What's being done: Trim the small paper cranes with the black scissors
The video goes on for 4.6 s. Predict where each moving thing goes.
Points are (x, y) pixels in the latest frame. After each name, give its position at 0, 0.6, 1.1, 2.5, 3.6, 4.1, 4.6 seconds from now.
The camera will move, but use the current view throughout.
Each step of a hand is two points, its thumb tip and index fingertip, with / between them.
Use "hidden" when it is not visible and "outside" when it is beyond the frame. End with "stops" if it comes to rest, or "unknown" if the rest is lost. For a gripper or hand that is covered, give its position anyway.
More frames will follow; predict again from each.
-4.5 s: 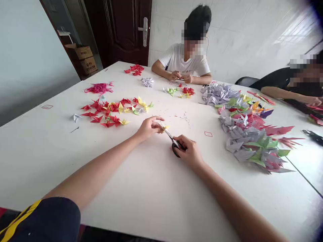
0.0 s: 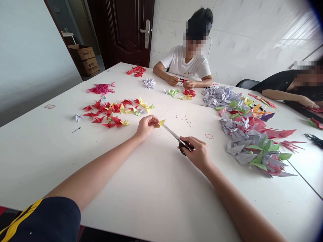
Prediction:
black scissors: (180, 141) (179, 141) (179, 141) (181, 138) (181, 141) (189, 113) (164, 119)
small yellow paper crane: (161, 123) (162, 124) (161, 124) (160, 122) (163, 122) (180, 99) (180, 99)
left hand: (160, 126)/(159, 124) (160, 126)/(159, 124) (162, 126)/(160, 124) (158, 124)/(161, 123) (158, 124)/(162, 118) (147, 123)/(154, 117) (149, 125)/(156, 122)
right hand: (184, 146)/(180, 140) (184, 147)/(179, 142) (185, 146)/(180, 141) (183, 144)/(182, 136) (181, 145)/(180, 141) (185, 115)/(189, 114) (163, 123)/(166, 121)

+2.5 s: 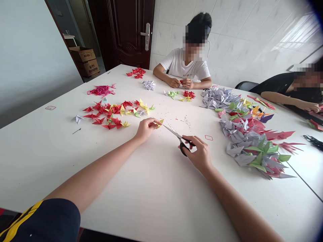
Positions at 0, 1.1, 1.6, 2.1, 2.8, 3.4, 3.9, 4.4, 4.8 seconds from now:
black scissors: (181, 139) (180, 142) (188, 115) (164, 121) (160, 119) (175, 131) (174, 144) stops
small yellow paper crane: (160, 123) (163, 123) (180, 101) stops
small yellow paper crane: (147, 112) (147, 112) (147, 112) (147, 112) (146, 113) (157, 117) (157, 123) stops
left hand: (158, 125)/(161, 125) (158, 125)/(162, 119) (147, 125)/(154, 119) (149, 126)/(156, 123) (149, 125)/(156, 123) (155, 121)/(153, 116) (158, 121)/(157, 122) stops
right hand: (183, 145)/(182, 138) (180, 146)/(179, 142) (185, 116)/(189, 116) (163, 125)/(166, 122) (159, 123)/(161, 120) (173, 133)/(175, 132) (173, 147)/(174, 145) (173, 150)/(173, 146) (173, 150)/(174, 146)

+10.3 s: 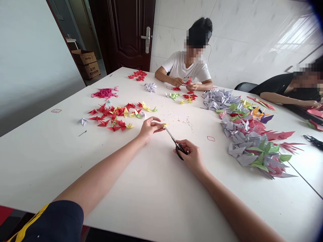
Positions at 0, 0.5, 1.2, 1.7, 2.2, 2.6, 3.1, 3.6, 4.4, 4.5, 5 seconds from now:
small yellow paper crane: (165, 126) (166, 126) (167, 127) (168, 128) (169, 129) (168, 129) (169, 129) (169, 129) stops
left hand: (165, 125)/(160, 122) (165, 126)/(162, 123) (166, 127)/(163, 122) (167, 127)/(164, 123) (168, 129)/(166, 124) (168, 129)/(166, 124) (169, 130)/(166, 124) (169, 130)/(165, 124) stops

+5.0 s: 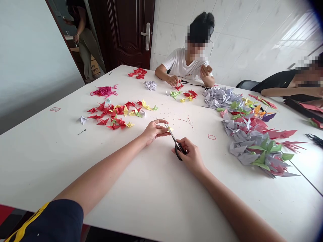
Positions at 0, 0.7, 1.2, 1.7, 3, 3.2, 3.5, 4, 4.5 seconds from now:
small yellow paper crane: (171, 130) (171, 130) (171, 132) (170, 132) (170, 132) (170, 132) (170, 129) (164, 123) (164, 123)
left hand: (169, 131)/(167, 124) (170, 131)/(168, 124) (172, 131)/(169, 125) (172, 131)/(168, 125) (172, 131)/(169, 125) (171, 131)/(169, 124) (170, 129)/(167, 123) (165, 122)/(161, 121) (164, 122)/(160, 121)

